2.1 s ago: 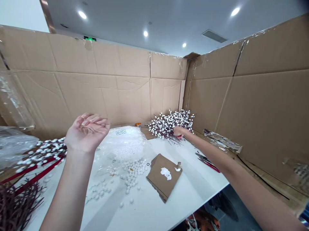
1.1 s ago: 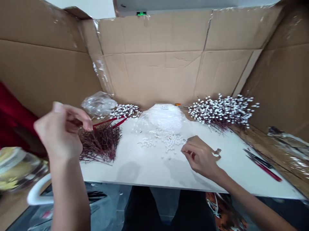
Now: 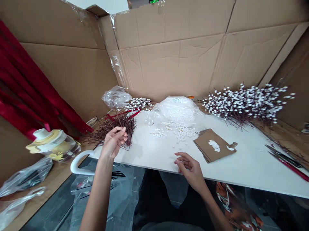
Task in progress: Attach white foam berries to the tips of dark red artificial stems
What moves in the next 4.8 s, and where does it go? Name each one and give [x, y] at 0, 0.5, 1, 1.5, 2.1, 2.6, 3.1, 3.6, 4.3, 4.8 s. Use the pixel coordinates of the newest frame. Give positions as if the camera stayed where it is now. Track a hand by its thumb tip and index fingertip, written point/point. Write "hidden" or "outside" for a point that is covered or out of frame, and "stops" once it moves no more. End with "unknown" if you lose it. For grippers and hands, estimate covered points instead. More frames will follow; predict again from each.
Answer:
dark red branched stem: [119, 120] [174, 118] [182, 123] stops
small cardboard glue applicator: [233, 146] [233, 146] [231, 144] [233, 142] [218, 134] [194, 136] [194, 136] [195, 134] [188, 131] [194, 124]
left hand: [129, 130]/[124, 132] [182, 146]/[177, 147] [187, 150]/[183, 152] [187, 152]/[183, 153] [188, 154]/[183, 154] [187, 154]/[183, 156] stops
right hand: [176, 159]/[174, 156] [240, 147]/[240, 143] [231, 140]/[231, 141] [236, 138]/[238, 140] [221, 137]/[222, 139] [196, 138]/[194, 136] [196, 139]/[195, 137] [197, 138]/[196, 135] [193, 134]/[188, 130] [198, 128]/[195, 125]

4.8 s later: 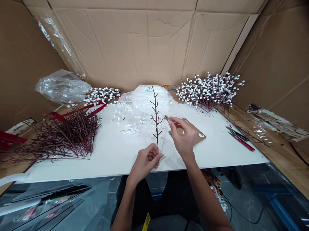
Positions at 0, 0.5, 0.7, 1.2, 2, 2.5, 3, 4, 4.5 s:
small cardboard glue applicator: [167, 118] [170, 113] [163, 116] [160, 115] [168, 107] [169, 106] [165, 105] [170, 99] [174, 92]
right hand: [172, 122]/[168, 119] [175, 119]/[174, 114] [169, 122]/[165, 117] [166, 121]/[161, 116] [174, 113]/[172, 108] [174, 112]/[172, 107] [172, 111]/[169, 106] [176, 104]/[172, 100] [182, 99]/[179, 93]

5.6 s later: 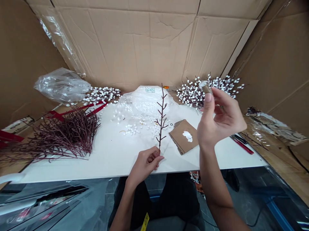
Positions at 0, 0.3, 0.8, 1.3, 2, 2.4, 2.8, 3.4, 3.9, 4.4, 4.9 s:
dark red branched stem: [162, 119] [160, 118] [158, 118] [159, 118] [151, 117] [150, 108] [146, 89] outside [215, 16] [210, 22] [207, 23]
small cardboard glue applicator: [205, 88] [208, 115] [202, 135] [202, 134] [202, 136] stops
left hand: [164, 156]/[158, 161] [164, 155]/[158, 160] [163, 154]/[158, 159] [164, 155]/[158, 159] [164, 153]/[160, 155] [164, 148]/[160, 151] [164, 139]/[161, 143] [127, 134]/[127, 133] [130, 131]/[131, 132] [132, 131]/[132, 130] [136, 129]/[136, 129]
right hand: [210, 99]/[211, 90] [211, 118]/[212, 117] [208, 134]/[203, 133] [205, 130]/[201, 131] [167, 135]/[163, 127] [151, 126]/[149, 131] [150, 115]/[150, 124] [215, 27]/[206, 47] [207, 36]/[201, 54] [204, 39]/[198, 57] [204, 37]/[196, 58]

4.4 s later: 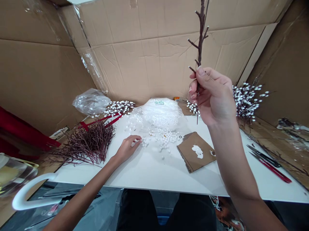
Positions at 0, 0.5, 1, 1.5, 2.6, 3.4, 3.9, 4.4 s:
dark red branched stem: [200, 53] [197, 54] [203, 54] [200, 55] [206, 55] [208, 55] [207, 55] [209, 58]
handful of white foam berries: [137, 141] [143, 139] [135, 136] [160, 142] [165, 139] [153, 137] hidden hidden
left hand: [141, 141]/[142, 140] [145, 140]/[145, 139] [136, 130]/[137, 134] [162, 141]/[155, 146] [168, 145]/[165, 141] [161, 137]/[161, 136] [169, 136]/[168, 132] [171, 137]/[169, 134]
right hand: [196, 66]/[193, 80] [196, 65]/[192, 81] [202, 59]/[196, 78] [201, 60]/[192, 80] [205, 63]/[200, 79] [210, 59]/[200, 76] [204, 62]/[199, 78] [209, 53]/[200, 75]

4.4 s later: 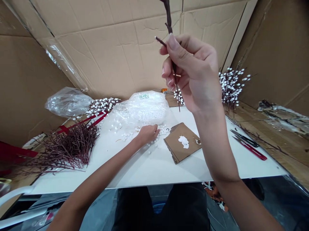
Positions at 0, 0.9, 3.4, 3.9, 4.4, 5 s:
dark red branched stem: [170, 29] [169, 29] [167, 33] [166, 33] [165, 37] [167, 36]
handful of white foam berries: hidden [147, 131] hidden [152, 128] stops
left hand: [160, 132]/[158, 128] [153, 126]/[154, 126] [163, 134]/[161, 129] [159, 131]/[158, 128] [166, 139]/[161, 143] [154, 121]/[151, 129]
right hand: [166, 20]/[166, 56] [162, 24]/[166, 57] [161, 37]/[164, 57] [164, 23]/[163, 58] [159, 34]/[162, 57] [163, 22]/[164, 57]

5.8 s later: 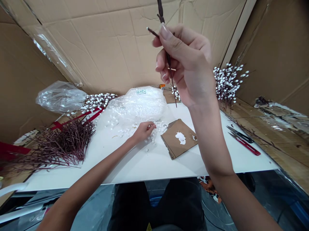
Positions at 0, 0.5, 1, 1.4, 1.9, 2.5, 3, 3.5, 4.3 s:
dark red branched stem: [162, 21] [163, 21] [163, 21] [162, 21] [162, 22] [161, 23] outside [119, 5] outside
left hand: [155, 125]/[155, 131] [156, 126]/[155, 130] [159, 129]/[155, 133] [156, 124]/[155, 129] [153, 127]/[147, 132] [158, 135]/[155, 137] [154, 121]/[148, 128] [117, 47]/[130, 77] [118, 53]/[133, 78]
right hand: [159, 3]/[159, 49] [159, 25]/[158, 46] [159, 24]/[158, 48] [158, 25]/[159, 48] [158, 27]/[160, 50] [156, 27]/[159, 50] [149, 39]/[151, 61] [134, 58]/[139, 71] [129, 57]/[138, 73]

